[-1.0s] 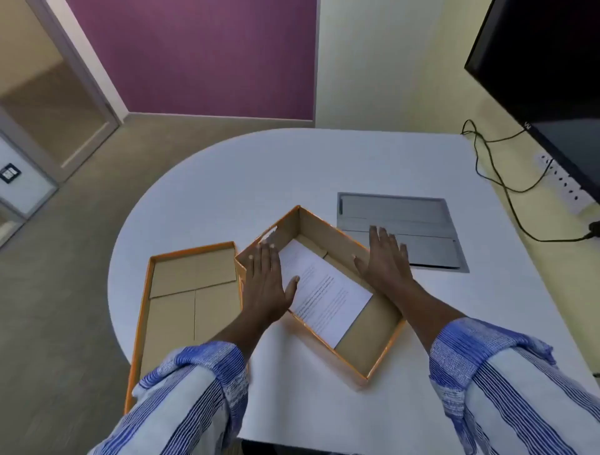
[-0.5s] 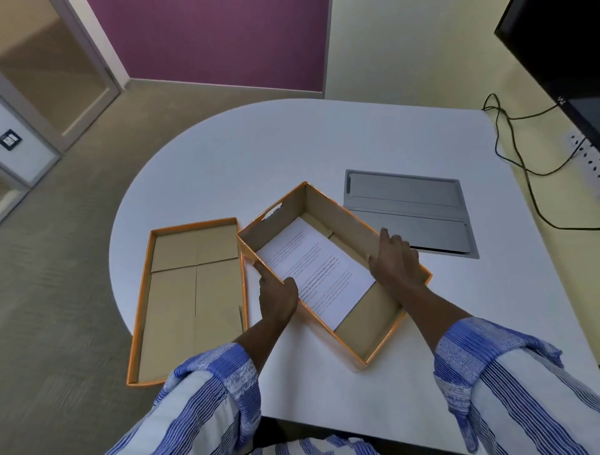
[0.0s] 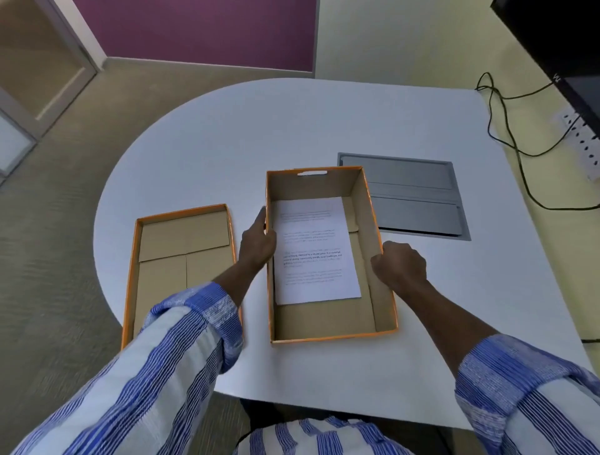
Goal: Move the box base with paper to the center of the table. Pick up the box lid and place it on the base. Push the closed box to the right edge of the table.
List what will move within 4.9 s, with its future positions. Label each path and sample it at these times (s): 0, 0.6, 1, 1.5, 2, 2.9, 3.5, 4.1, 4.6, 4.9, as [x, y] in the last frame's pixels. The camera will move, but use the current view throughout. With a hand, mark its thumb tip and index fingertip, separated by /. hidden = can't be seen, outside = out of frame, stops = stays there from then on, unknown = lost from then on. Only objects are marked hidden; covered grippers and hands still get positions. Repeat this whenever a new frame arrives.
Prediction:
orange box base with paper: [326, 253] [320, 256] [326, 371] stops
glossy orange box lid: [182, 272] [182, 272] [182, 272] [179, 283] [179, 272] [217, 223] [326, 231] [331, 248] [330, 256] [331, 259]
left hand: [269, 230]/[265, 206] [273, 222]/[263, 219] [200, 256]/[187, 252] [143, 298]/[117, 294] [126, 255]/[135, 272] [191, 250]/[205, 265] [276, 225]/[265, 239] [287, 258]/[269, 268] [298, 303]/[268, 298] [302, 324]/[281, 307]
right hand: [386, 259]/[387, 263] [356, 249]/[381, 235] [223, 248]/[234, 221] [205, 285]/[234, 263] [182, 263]/[201, 260] [233, 197]/[223, 198] [376, 228]/[377, 232] [373, 267]/[387, 265] [365, 325]/[374, 306] [370, 337]/[375, 310]

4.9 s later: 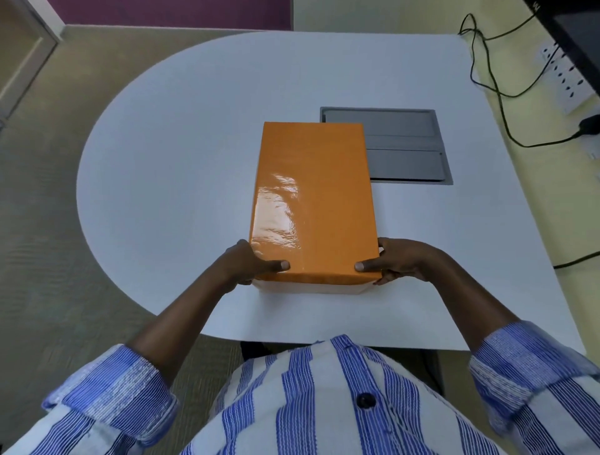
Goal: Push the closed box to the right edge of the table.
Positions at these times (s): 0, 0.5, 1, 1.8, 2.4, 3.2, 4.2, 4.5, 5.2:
orange box base with paper: [314, 287] [314, 287] hidden hidden hidden hidden [552, 227] [592, 231] [598, 232]
glossy orange box lid: [315, 202] [314, 202] [313, 205] [314, 204] [314, 204] [431, 216] [499, 225] [528, 229] [553, 229]
left hand: [290, 262]/[270, 252] [294, 273]/[257, 251] [295, 228]/[254, 206] [305, 167]/[278, 141] [267, 170]/[280, 182] [390, 183]/[387, 196] [443, 181]/[441, 200] [471, 185]/[456, 206] [485, 188]/[474, 193]
right hand: [356, 269]/[361, 249] [349, 271]/[363, 252] [337, 222]/[369, 192] [322, 165]/[353, 141] [355, 178]/[350, 192] [479, 191]/[467, 204] [457, 214]/[472, 188] [491, 217]/[504, 190] [487, 210]/[502, 188]

